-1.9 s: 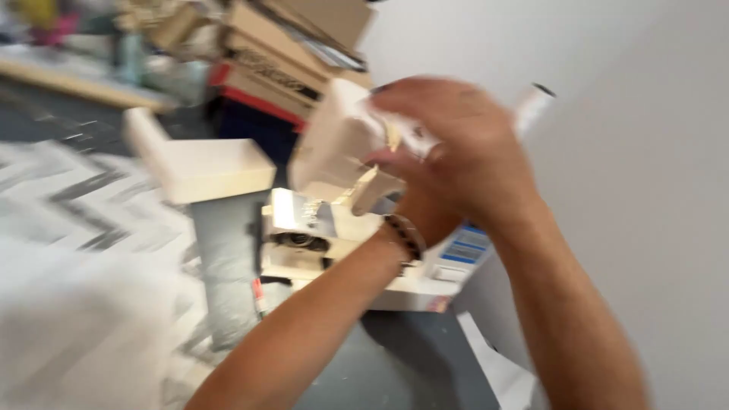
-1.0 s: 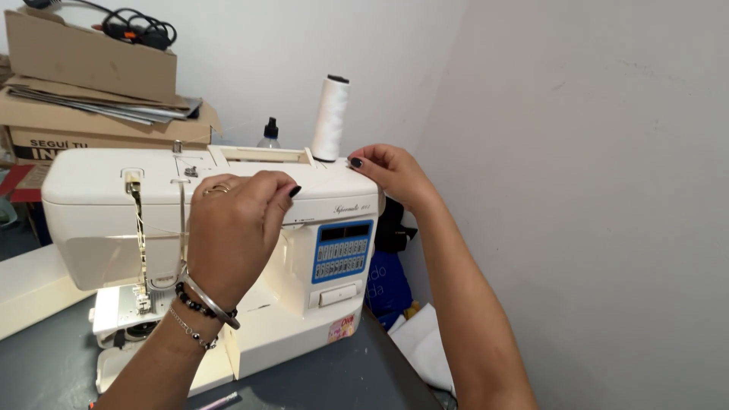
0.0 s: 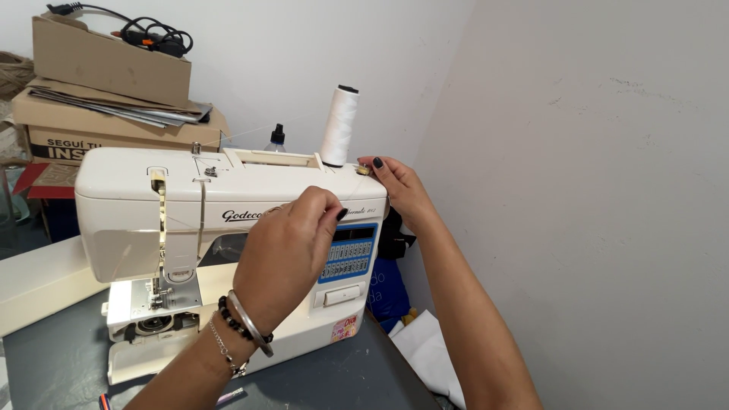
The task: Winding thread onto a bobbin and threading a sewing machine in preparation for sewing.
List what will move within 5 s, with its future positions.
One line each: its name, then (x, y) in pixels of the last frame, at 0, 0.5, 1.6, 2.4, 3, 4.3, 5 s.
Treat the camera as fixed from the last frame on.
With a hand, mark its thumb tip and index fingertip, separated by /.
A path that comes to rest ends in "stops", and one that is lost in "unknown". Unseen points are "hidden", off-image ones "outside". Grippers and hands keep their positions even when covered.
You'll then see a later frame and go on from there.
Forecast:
white thread strand: (349, 192) (335, 189) (332, 175) (334, 177) stops
left hand: (334, 212)/(335, 212) (304, 193)/(306, 189) (298, 184)/(302, 183) (307, 187)/(312, 175) (314, 190)/(318, 176) (320, 201)/(328, 190) (316, 201)/(325, 188)

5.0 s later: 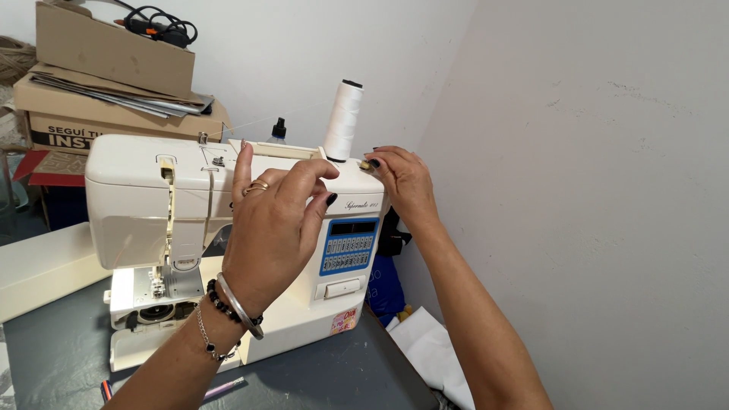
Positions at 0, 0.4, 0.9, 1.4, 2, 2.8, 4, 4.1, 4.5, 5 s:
white thread strand: (344, 172) (337, 170) (334, 169) stops
left hand: (322, 193)/(332, 180) (308, 175)/(315, 162) (304, 177)/(307, 151) (305, 175)/(302, 148) (306, 193)/(315, 161) (304, 194)/(320, 169) (302, 188)/(316, 167) stops
right hand: (376, 159)/(365, 157) (376, 159)/(366, 158) (377, 160)/(367, 158) (370, 161)/(364, 160) (381, 144)/(366, 162) (397, 139)/(372, 156) (380, 160)/(369, 157) (383, 164)/(371, 158) (374, 166)/(361, 158) (375, 178)/(369, 160)

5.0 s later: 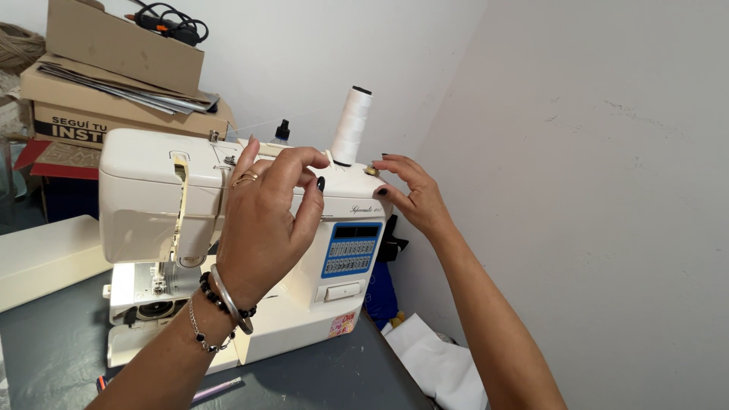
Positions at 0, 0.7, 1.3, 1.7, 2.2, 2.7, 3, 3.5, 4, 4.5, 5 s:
white thread strand: (341, 174) (341, 174) (339, 174) (346, 178) (345, 177) (353, 183) (371, 195) (369, 191) (369, 189) (369, 186) (366, 177)
left hand: (309, 187)/(324, 167) (310, 185)/(323, 166) (308, 186)/(322, 165) (323, 184)/(331, 176) (321, 183)/(329, 175) (322, 191)/(341, 191) (330, 212)/(367, 213) (331, 210)/(368, 204) (330, 210)/(365, 203) (332, 208)/(367, 198) (327, 205)/(365, 181)

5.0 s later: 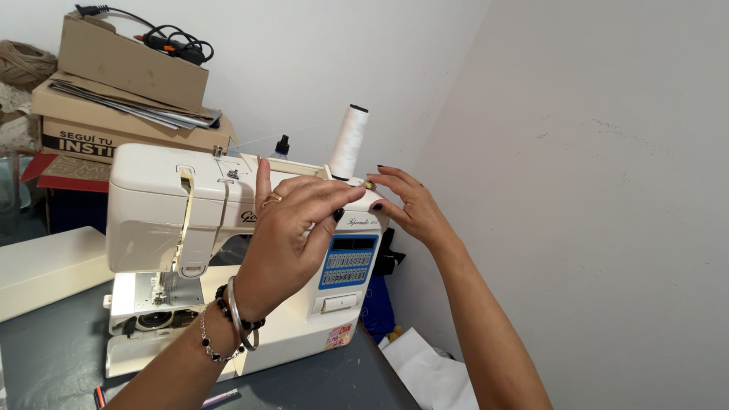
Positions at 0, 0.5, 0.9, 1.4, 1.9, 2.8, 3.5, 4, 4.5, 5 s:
white thread strand: (364, 190) (362, 189) (364, 197) (366, 202) (357, 270) (381, 239) (367, 232) (331, 305) (417, 249) (354, 226)
left hand: (328, 217)/(363, 194) (328, 213)/(359, 192) (341, 219)/(370, 202) (351, 236)/(367, 215) (313, 375)/(350, 338) (338, 304)/(369, 275) (337, 288)/(350, 280) (241, 337)/(284, 257) (268, 292)/(309, 254) (293, 278)/(288, 277)
right hand: (373, 201)/(368, 178) (372, 200)/(367, 177) (377, 201)/(370, 179) (371, 200)/(365, 176) (370, 196)/(363, 175) (406, 168)/(360, 175) (413, 181)/(393, 162) (384, 304)/(356, 318) (530, 223)/(509, 225) (422, 170)/(419, 169)

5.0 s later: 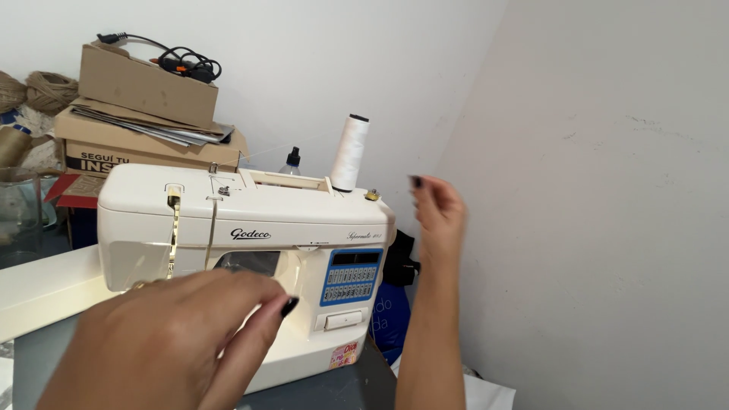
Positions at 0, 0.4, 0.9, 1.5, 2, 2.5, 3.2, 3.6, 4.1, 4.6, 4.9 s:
white thread strand: (347, 241) (336, 224) (338, 224) (337, 217) (358, 225) (358, 222) (355, 225) (350, 223) (340, 207) (329, 197) (326, 200)
left hand: (271, 299)/(270, 297) (279, 268)/(269, 282) (286, 280)/(293, 282) (278, 271)/(288, 279) (308, 264)/(337, 258) (295, 264)/(325, 256) (303, 266)/(327, 262) (300, 269)/(321, 261) (257, 236)/(283, 227) (198, 205)/(229, 204) (205, 216)/(227, 215)
right hand: (424, 180)/(421, 179) (382, 185)/(383, 188) (383, 196)/(378, 199) (373, 185)/(378, 195) (377, 188)/(373, 192) (389, 189)/(386, 195) (405, 202)/(397, 197) (392, 193)/(383, 182) (416, 162)/(406, 162) (414, 183)/(409, 189) (398, 181)/(395, 186)

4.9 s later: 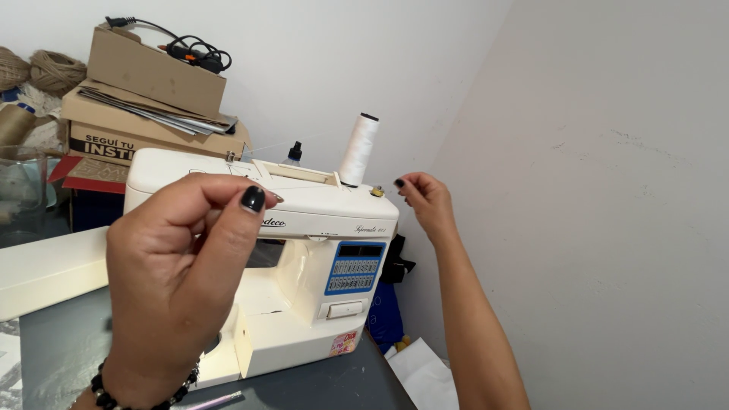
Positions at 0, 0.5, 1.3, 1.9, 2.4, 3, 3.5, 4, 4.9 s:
white thread strand: (339, 194) (327, 202) (336, 219) (335, 217) (354, 230) (384, 253) (383, 253) (376, 247) (329, 217)
left hand: (252, 199)/(268, 199) (249, 217)/(244, 239) (294, 300)/(272, 316) (289, 269)/(279, 283) (329, 267)/(327, 283) (374, 311)/(374, 320) (375, 319)/(378, 327) (370, 314)/(370, 321) (290, 245)/(294, 258)
right hand: (401, 180)/(398, 185) (391, 188)/(390, 191) (374, 174)/(370, 179) (389, 189)/(380, 196) (379, 180)/(377, 187) (386, 197)/(380, 195) (375, 175)/(368, 175) (420, 159)/(413, 163) (481, 200)/(452, 168)

